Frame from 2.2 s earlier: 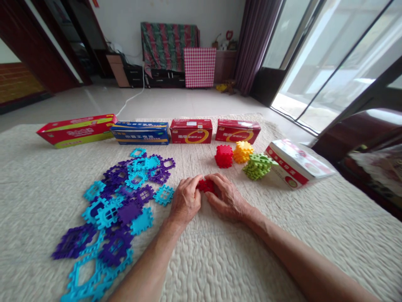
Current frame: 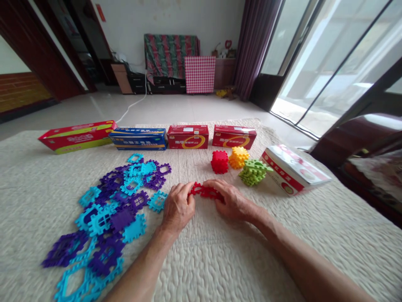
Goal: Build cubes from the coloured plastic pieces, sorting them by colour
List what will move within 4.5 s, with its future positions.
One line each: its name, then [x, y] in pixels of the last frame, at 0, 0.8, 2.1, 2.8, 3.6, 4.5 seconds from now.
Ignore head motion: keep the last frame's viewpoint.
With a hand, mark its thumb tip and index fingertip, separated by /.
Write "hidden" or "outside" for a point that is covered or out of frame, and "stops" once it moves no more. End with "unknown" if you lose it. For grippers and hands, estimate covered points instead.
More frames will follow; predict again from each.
small stack of red plastic pieces: [205, 191] [196, 188] [221, 155] stops
left hand: [188, 194]/[195, 184] [182, 194]/[190, 177] [182, 193]/[188, 177] [179, 188]/[185, 177] [182, 191]/[190, 177] [154, 170]/[150, 166]
right hand: [221, 201]/[204, 187] [201, 193]/[190, 183] [221, 157]/[213, 145] [200, 194]/[195, 191] [201, 191]/[196, 192] [200, 189]/[196, 192]

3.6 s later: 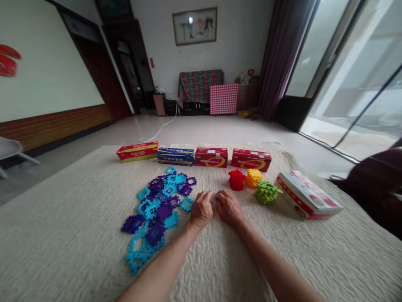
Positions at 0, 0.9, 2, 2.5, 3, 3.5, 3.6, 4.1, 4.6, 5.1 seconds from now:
left hand: [205, 200]/[212, 190] [184, 181]/[181, 178] [152, 187]/[153, 186] [164, 182]/[165, 181] [153, 189]/[154, 189] [151, 195]/[151, 194] [150, 199]/[151, 198] [159, 194]/[162, 188] [191, 199]/[196, 194] [184, 192]/[188, 187]
right hand: [220, 203]/[215, 202] [219, 201]/[216, 203] [220, 202]/[216, 203] [219, 202]/[215, 202] [220, 202]/[216, 202] [220, 203]/[216, 203] [220, 203]/[216, 203] [220, 203]/[216, 203] [220, 203]/[216, 203] [211, 196]/[212, 185]

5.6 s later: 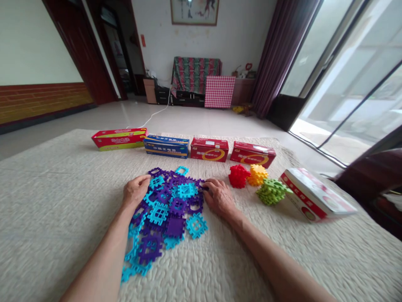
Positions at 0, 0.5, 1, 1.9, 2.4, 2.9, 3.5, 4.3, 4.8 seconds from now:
purple frame piece: [203, 185] [208, 189] [209, 182] [212, 182] [212, 182] [212, 182] hidden hidden hidden
solid purple square piece: hidden hidden hidden hidden [191, 186] [213, 189] [212, 183] [204, 177] [192, 175]
right hand: [205, 192]/[202, 187] [214, 187]/[212, 177] [211, 190]/[206, 183] [199, 190]/[186, 182] [196, 184]/[188, 179] [220, 187]/[214, 181] [214, 191]/[211, 179] [205, 183]/[203, 174] [181, 196]/[178, 189]

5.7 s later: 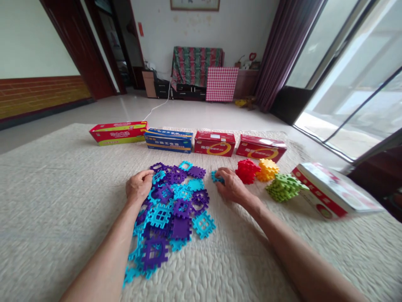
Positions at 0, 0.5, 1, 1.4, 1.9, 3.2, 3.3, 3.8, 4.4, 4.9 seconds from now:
solid light blue square piece: [196, 185] [195, 185] [197, 179] [217, 190] [218, 192] [217, 175] stops
light blue lattice piece: [182, 191] [182, 191] [182, 191] [182, 191] [182, 191] [182, 191] [182, 191] [178, 187] [186, 186] [220, 188]
right hand: [220, 183]/[215, 178] [203, 191]/[197, 190] [207, 183]/[202, 182] [222, 185]/[218, 185] [221, 199]/[217, 188] [221, 183]/[215, 171] [216, 184]/[208, 173] [186, 190]/[182, 186] [188, 190]/[182, 178] [224, 192]/[212, 183]

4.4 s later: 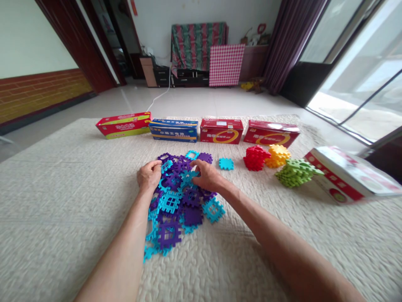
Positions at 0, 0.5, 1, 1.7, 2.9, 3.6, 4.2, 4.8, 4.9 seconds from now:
light blue lattice piece: [193, 174] [228, 175] [237, 195] [225, 165] stops
light blue window piece: [214, 210] [214, 210] [214, 210] [214, 210] [214, 210] [214, 210] [214, 210] [210, 203] [222, 193]
left hand: [158, 165]/[161, 162] [158, 166]/[160, 162] [157, 166]/[159, 163] [158, 165]/[159, 162] [157, 165]/[160, 162] [172, 171]/[174, 166] stops
right hand: [196, 178]/[190, 166] [232, 179]/[220, 171] [251, 198]/[224, 191] [224, 172]/[222, 159] [215, 193]/[210, 185] [213, 194]/[210, 184] [218, 207]/[213, 195] [220, 204]/[212, 202] [230, 189]/[221, 188]

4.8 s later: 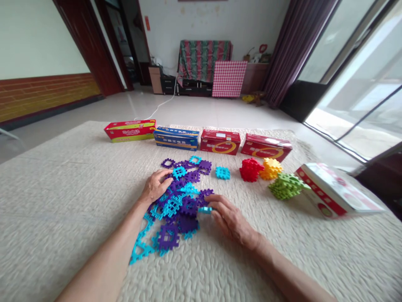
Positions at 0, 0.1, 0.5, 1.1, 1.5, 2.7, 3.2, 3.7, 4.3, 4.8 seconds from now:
light blue window piece: [205, 210] [218, 201] [232, 193] [222, 171] [224, 170] [224, 170] hidden hidden hidden hidden
light blue cutout piece: [180, 172] [180, 172] [180, 172] [180, 172] [180, 172] [200, 171] [222, 170] stops
left hand: [171, 179]/[174, 173] [172, 179]/[173, 173] [172, 179]/[173, 173] [172, 179]/[173, 174] [171, 177]/[173, 172] [172, 179]/[178, 175] [172, 179]/[178, 176] [172, 179]/[176, 175] [176, 172]/[179, 173] [194, 163]/[200, 157]
right hand: [215, 211]/[207, 208] [225, 198]/[217, 196] [234, 201]/[230, 186] [226, 177]/[219, 167] [217, 189]/[208, 181] [205, 177]/[199, 167] [226, 175]/[223, 166] [224, 201]/[214, 192] stops

